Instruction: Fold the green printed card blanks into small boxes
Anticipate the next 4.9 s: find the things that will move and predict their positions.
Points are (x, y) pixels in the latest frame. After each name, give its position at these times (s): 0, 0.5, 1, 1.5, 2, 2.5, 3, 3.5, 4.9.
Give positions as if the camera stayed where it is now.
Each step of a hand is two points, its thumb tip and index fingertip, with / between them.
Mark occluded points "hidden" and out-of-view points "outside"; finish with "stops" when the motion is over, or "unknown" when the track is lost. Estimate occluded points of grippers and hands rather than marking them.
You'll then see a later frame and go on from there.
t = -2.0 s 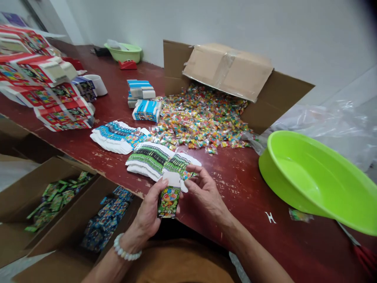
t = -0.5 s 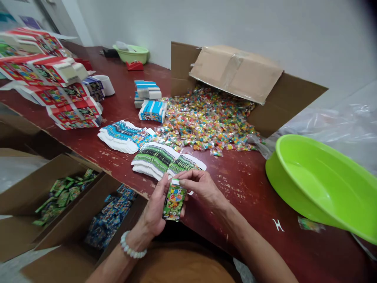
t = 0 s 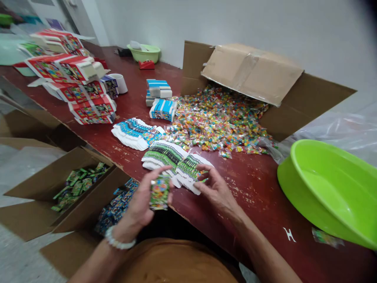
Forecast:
green printed card box: hidden (199, 178) (202, 197) (196, 202) (191, 192) (195, 188) (199, 198) (198, 196) hidden
left hand: (160, 170)/(169, 167) (124, 161)/(128, 153) (209, 197)/(213, 209) (208, 204)/(208, 215) (205, 191)/(202, 188) (197, 187)/(188, 171) (202, 184)/(192, 168) (197, 172)/(207, 194) unknown
right hand: (194, 181)/(196, 168) (199, 176)/(211, 164) (213, 174)/(213, 168) (206, 194)/(208, 192) (200, 180)/(200, 183) (201, 179)/(200, 171) (204, 179)/(204, 175) (202, 178)/(202, 176) (225, 165)/(225, 163)

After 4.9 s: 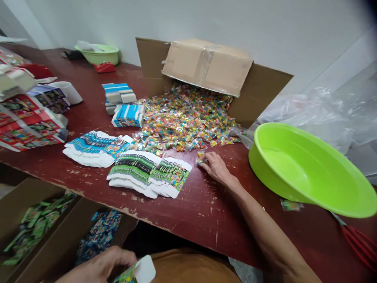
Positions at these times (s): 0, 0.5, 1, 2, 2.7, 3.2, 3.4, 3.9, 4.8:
green printed card box: hidden (169, 208) (181, 208) (166, 215) (138, 219) hidden hidden hidden hidden
green printed card box: (177, 178) (177, 178) (177, 178) (177, 178) (177, 178) (177, 178) (177, 178) (183, 182) (169, 198)
small clear candy packet: (200, 160) (201, 168) (186, 191) hidden hidden hidden hidden hidden hidden
right hand: (201, 163)/(202, 161) (202, 170)/(203, 167) (194, 196)/(187, 191) (172, 199)/(170, 200) (168, 209)/(166, 198) (196, 175)/(202, 165) (199, 172)/(202, 165) (189, 168)/(194, 168) (182, 184)/(184, 169)

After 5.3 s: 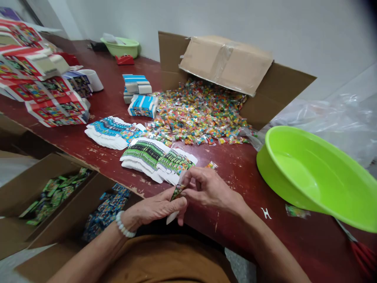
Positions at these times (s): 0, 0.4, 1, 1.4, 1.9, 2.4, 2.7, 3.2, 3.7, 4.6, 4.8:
green printed card box: (177, 195) (179, 187) (175, 181) (175, 201) (173, 200) (176, 196) (176, 202) (171, 188) (181, 194) (177, 197) (175, 198)
small clear candy packet: (212, 166) (212, 166) (212, 166) (212, 166) (212, 166) (212, 166) (212, 166) (213, 165) (196, 173) hidden hidden
left hand: (187, 200)/(187, 206) (194, 199)/(185, 206) (178, 183)/(165, 166) (179, 187)/(176, 183) (175, 179)/(184, 193) (174, 176)/(187, 177) (179, 181)/(186, 176) (177, 187)/(171, 171) (183, 198)/(178, 181) (183, 180)/(184, 181) (179, 174)/(184, 182)
right hand: (186, 190)/(185, 188) (183, 191)/(187, 177) (182, 174)/(186, 164) (182, 182)/(185, 180) (182, 185)/(182, 186) (180, 176)/(181, 180) (181, 185)/(177, 186) (207, 167)/(210, 163) (193, 173)/(196, 169) (183, 182)/(181, 177) (186, 178)/(186, 173)

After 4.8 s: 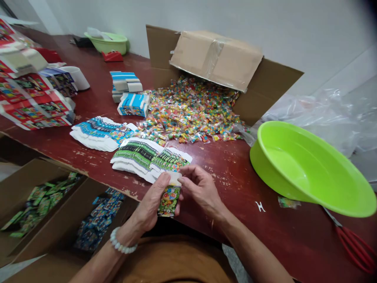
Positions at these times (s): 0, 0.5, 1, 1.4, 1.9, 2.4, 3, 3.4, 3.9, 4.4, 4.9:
green printed card box: (169, 200) (170, 202) (168, 202) (169, 201) (166, 199) (165, 200) (166, 204) (167, 201) (164, 200) (164, 200) (159, 201)
left hand: (172, 175)/(178, 182) (178, 180)/(180, 178) (170, 173)/(179, 173) (173, 180)/(177, 173) (161, 170)/(180, 170) (161, 170)/(175, 171) (168, 175)/(180, 188) (167, 173)/(180, 178) (163, 173)/(174, 171) (161, 171)/(176, 172) (163, 178)/(170, 174)
right hand: (180, 178)/(180, 172) (174, 185)/(174, 176) (174, 184)/(172, 186) (171, 180)/(171, 180) (169, 183)/(169, 184) (172, 178)/(175, 172) (175, 187)/(164, 183) (174, 182)/(168, 179) (170, 183)/(168, 182) (166, 183)/(166, 185) (163, 192)/(162, 186)

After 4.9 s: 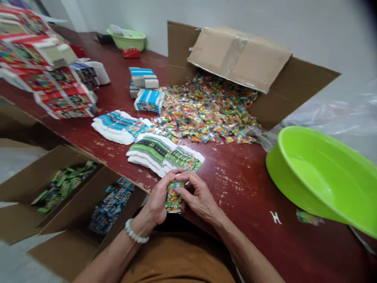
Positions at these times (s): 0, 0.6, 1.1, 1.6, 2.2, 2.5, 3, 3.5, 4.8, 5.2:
green printed card box: (192, 164) (193, 166) (193, 188) (191, 195) (188, 204) (185, 186) (187, 180) (184, 191) (186, 193) (164, 229)
left hand: (180, 175)/(186, 171) (145, 161)/(142, 146) (200, 192)/(204, 188) (196, 199)/(201, 204) (201, 210)/(198, 209) (198, 184)/(195, 185) (188, 178)/(180, 163) (189, 175)/(183, 174) (189, 178)/(190, 174) (164, 232)/(166, 215)
right hand: (179, 189)/(178, 182) (189, 172)/(201, 156) (205, 166)/(208, 165) (196, 184)/(199, 173) (197, 198)/(198, 195) (194, 176)/(194, 176) (194, 172)/(195, 165) (191, 174)/(192, 169) (200, 159)/(196, 161) (208, 141)/(206, 139)

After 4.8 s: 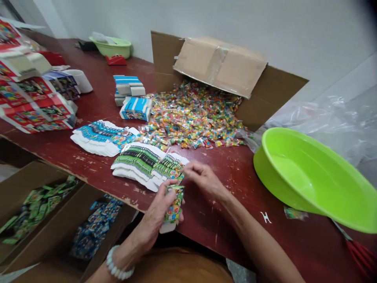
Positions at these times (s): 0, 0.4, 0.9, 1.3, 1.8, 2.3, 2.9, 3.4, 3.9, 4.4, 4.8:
green printed card box: (173, 206) (150, 251) (160, 212) (165, 206) (158, 209) (159, 211) (162, 216) (164, 213) (159, 209) (33, 200) hidden
green printed card box: (177, 171) (177, 171) (177, 171) (177, 171) (177, 171) (177, 171) (177, 171) (177, 171) (177, 171) (177, 171) (179, 179)
small clear candy packet: hidden (196, 144) (170, 188) (168, 187) hidden hidden hidden hidden hidden hidden hidden
left hand: (175, 190)/(177, 184) (150, 255)/(153, 234) (166, 211)/(170, 194) (171, 209)/(173, 191) (162, 188)/(168, 187) (163, 190)/(166, 185) (159, 186)/(173, 190) (161, 183)/(175, 183) (161, 183)/(172, 183) (26, 189)/(23, 187) (164, 187)/(163, 170)
right hand: (186, 168)/(183, 170) (195, 147)/(193, 146) (171, 181)/(174, 180) (171, 184)/(172, 185) (168, 191)/(171, 179) (167, 192)/(164, 183) (166, 195)/(161, 197) (164, 196)/(168, 198) (155, 228)/(157, 191) (159, 186)/(164, 161) (172, 176)/(187, 163)

